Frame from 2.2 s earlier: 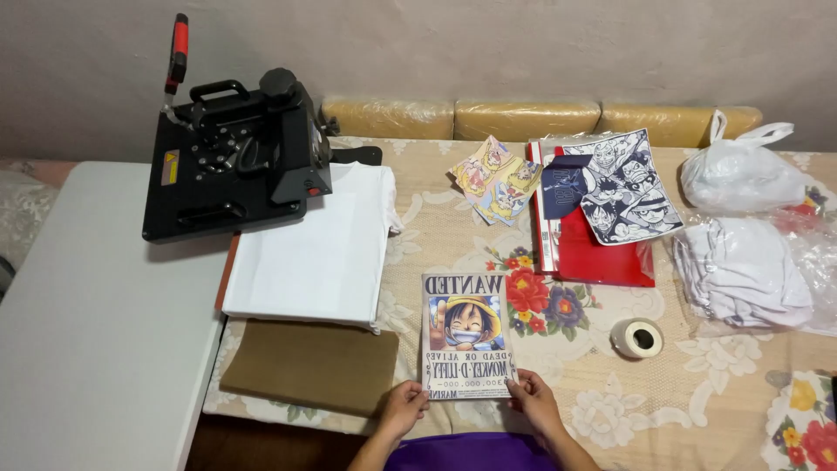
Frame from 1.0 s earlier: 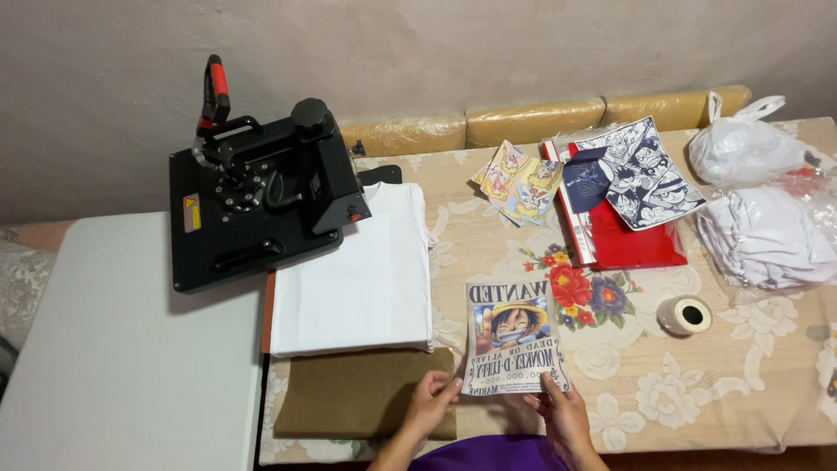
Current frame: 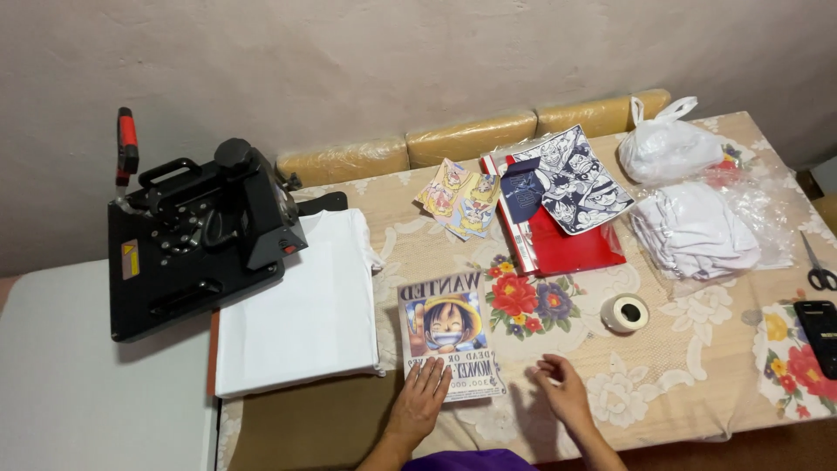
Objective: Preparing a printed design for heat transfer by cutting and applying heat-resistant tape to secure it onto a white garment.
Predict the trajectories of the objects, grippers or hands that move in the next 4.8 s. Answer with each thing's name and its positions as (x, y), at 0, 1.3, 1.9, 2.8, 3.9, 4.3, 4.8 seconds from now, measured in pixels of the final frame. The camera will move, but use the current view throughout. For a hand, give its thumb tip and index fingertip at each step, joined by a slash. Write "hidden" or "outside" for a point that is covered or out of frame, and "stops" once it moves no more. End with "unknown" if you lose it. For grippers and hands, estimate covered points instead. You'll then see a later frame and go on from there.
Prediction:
white tape roll: (625, 313) (537, 339) (513, 348) (510, 351) (537, 372) (523, 370) (469, 369)
left hand: (434, 395)/(452, 368) (538, 383)/(509, 316) (522, 386)/(496, 329) (524, 384)/(490, 332) (545, 405)/(520, 352) (529, 393)/(510, 355) (475, 396)/(454, 352)
right hand: (532, 369)/(541, 357) (549, 360)/(539, 350) (528, 373)/(531, 338) (527, 381)/(530, 370) (559, 402)/(556, 397) (552, 433)/(549, 430) (554, 424)/(565, 424)

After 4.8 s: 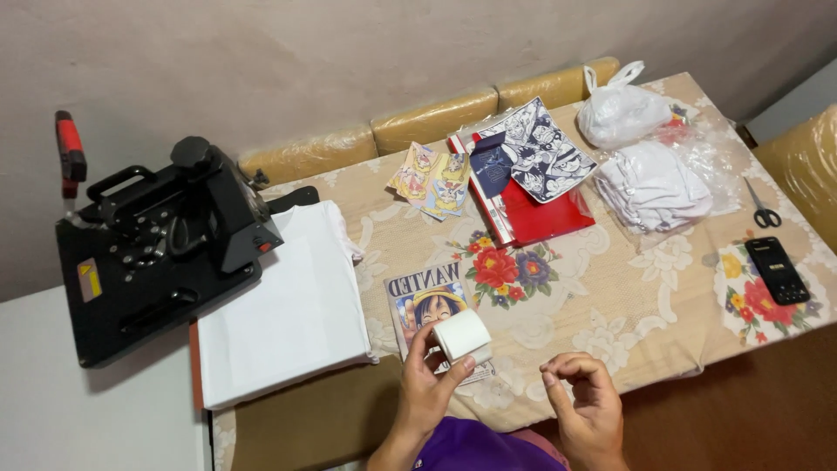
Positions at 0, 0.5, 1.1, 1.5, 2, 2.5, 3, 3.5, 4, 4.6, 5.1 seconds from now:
white tape roll: (462, 336) (474, 325) (562, 293) (572, 288) (574, 293) (579, 292) (578, 287) (621, 296) (599, 304) (600, 291) (587, 289)
left hand: (470, 361)/(444, 323) (485, 345)/(454, 315) (578, 302)/(540, 282) (586, 296)/(555, 274) (585, 308)/(562, 278) (597, 306)/(582, 288) (587, 302)/(582, 306) (629, 305)/(618, 295) (617, 313)/(583, 290) (616, 308)/(596, 284) (611, 300)/(591, 276)
right hand: (548, 376)/(559, 373) (604, 328)/(613, 321) (670, 309)/(670, 304) (676, 292)/(670, 290) (667, 287)/(665, 288) (666, 288)/(679, 285) (667, 285)/(676, 284) (650, 283)/(623, 267) (622, 321)/(607, 292) (619, 306)/(604, 257) (597, 271)/(578, 262)

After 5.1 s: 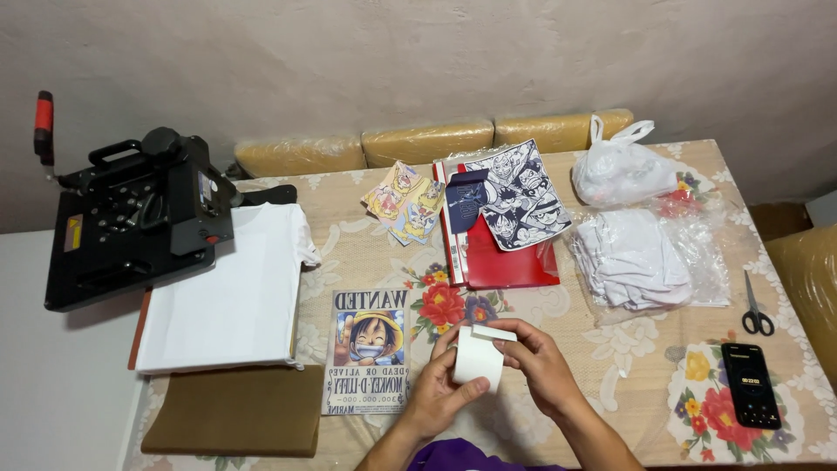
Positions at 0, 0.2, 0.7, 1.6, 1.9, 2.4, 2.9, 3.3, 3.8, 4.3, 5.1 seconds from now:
white tape roll: (479, 360) (473, 361) (470, 371) (489, 373) (485, 384) (483, 357) (487, 360) (499, 367) (536, 405) (565, 401) (494, 363)
left hand: (487, 380)/(487, 347) (480, 380)/(477, 339) (482, 380)/(476, 349) (492, 386)/(502, 370) (494, 381)/(495, 350) (486, 366)/(444, 332) (514, 389)/(471, 320) (474, 394)/(483, 340) (547, 409)/(539, 385) (576, 400)/(573, 389) (494, 337)/(475, 337)
right hand: (497, 344)/(486, 328) (503, 324)/(492, 320) (512, 310)/(503, 307) (497, 388)/(492, 321) (490, 379)/(474, 350) (500, 389)/(485, 358) (500, 390)/(498, 372) (518, 388)/(522, 383) (553, 405)/(554, 391) (589, 378)/(592, 359) (752, 326)/(765, 319)

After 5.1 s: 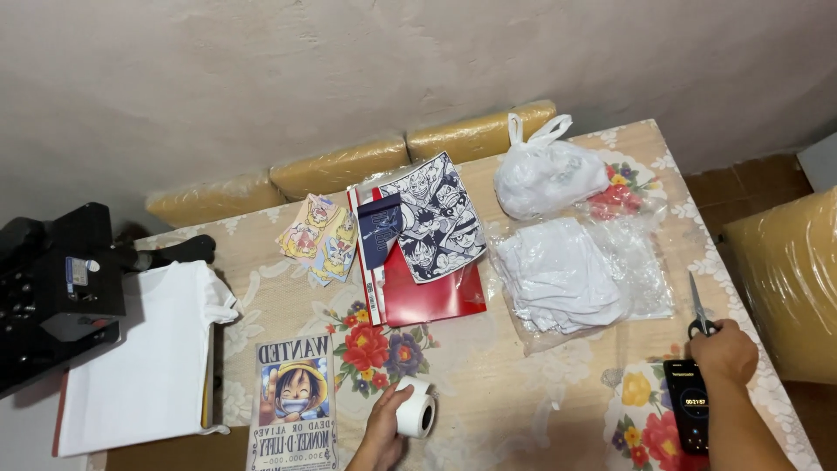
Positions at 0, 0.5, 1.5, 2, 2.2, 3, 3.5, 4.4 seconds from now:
white tape roll: (416, 411) (411, 413) outside outside outside outside outside outside
black-handled scissors: (700, 315) (717, 343) outside outside outside outside outside outside
left hand: (409, 386)/(401, 381) (403, 394)/(408, 379) outside/(375, 458) outside/(371, 466) outside/(375, 462) outside/(381, 470) outside outside/(433, 468)
right hand: (698, 338)/(713, 327) (715, 361)/(734, 353) outside outside outside outside outside outside/(458, 464)

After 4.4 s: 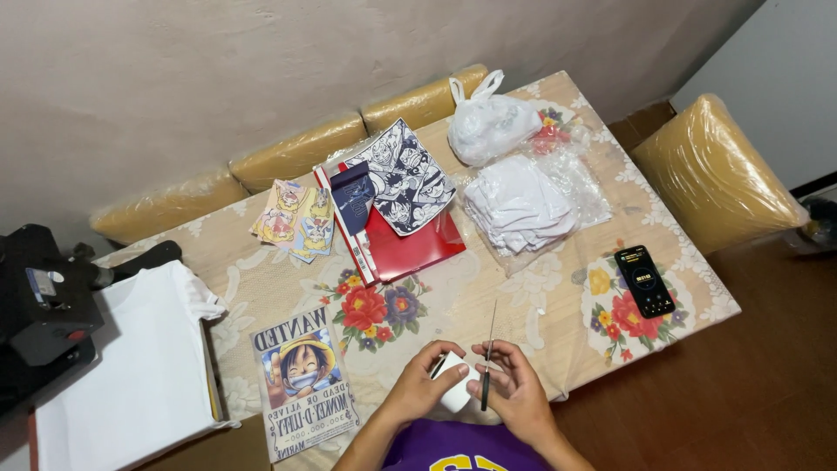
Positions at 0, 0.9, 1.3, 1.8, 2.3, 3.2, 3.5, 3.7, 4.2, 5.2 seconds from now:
white tape roll: (454, 381) (452, 376) (445, 388) (434, 370) (400, 348) (397, 371) (399, 372) (402, 374) (406, 374) (386, 346)
black-handled scissors: (487, 364) (469, 339) (466, 322) (462, 304) (494, 363) (465, 382) (467, 381) (470, 383) (472, 386) (502, 347)
left hand: (465, 367)/(463, 358) (465, 389)/(453, 356) (450, 388)/(458, 355) (441, 376)/(446, 345) (402, 356)/(403, 311) (402, 380)/(409, 326) (406, 382)/(413, 328) (408, 386)/(415, 326) (412, 388)/(418, 329) (396, 346)/(388, 316)
right hand: (471, 385)/(484, 348) (467, 368)/(486, 332) (460, 351)/(479, 314) (457, 334)/(474, 296) (504, 394)/(488, 360) (474, 408)/(460, 385) (478, 411)/(465, 385) (479, 414)/(470, 388) (479, 418)/(473, 391) (501, 364)/(502, 357)

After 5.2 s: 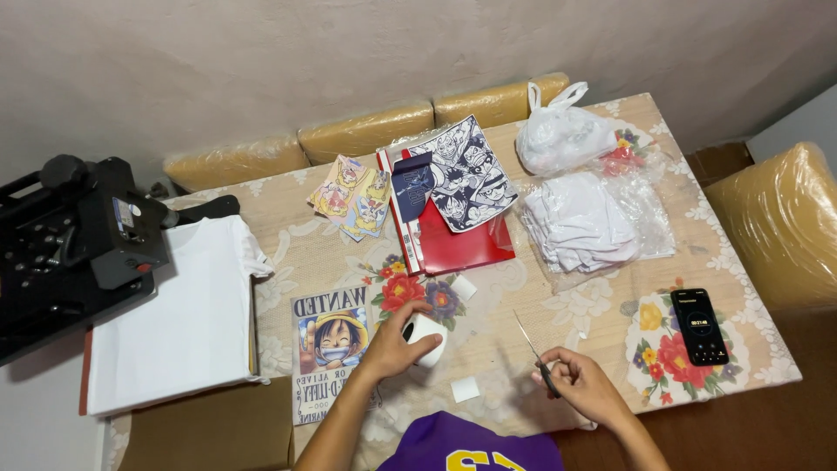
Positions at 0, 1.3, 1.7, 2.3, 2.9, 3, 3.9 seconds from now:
white tape roll: (425, 338) (514, 284) stops
black-handled scissors: (540, 362) hidden (566, 431) (555, 435) (533, 413) (532, 412) (490, 362)
cut piece of white tape: (466, 389) (466, 389) (466, 389) (466, 389) (466, 386) (466, 388) (426, 347)
cut piece of white tape: (463, 288) hidden (466, 289) (463, 352) (462, 380) (463, 383) (427, 346)
left hand: (438, 339)/(434, 309) (501, 303)/(490, 271) (474, 303)/(457, 277) (472, 362)/(464, 355) (462, 392)/(455, 368) (460, 391)/(455, 378) (429, 362)/(426, 359)

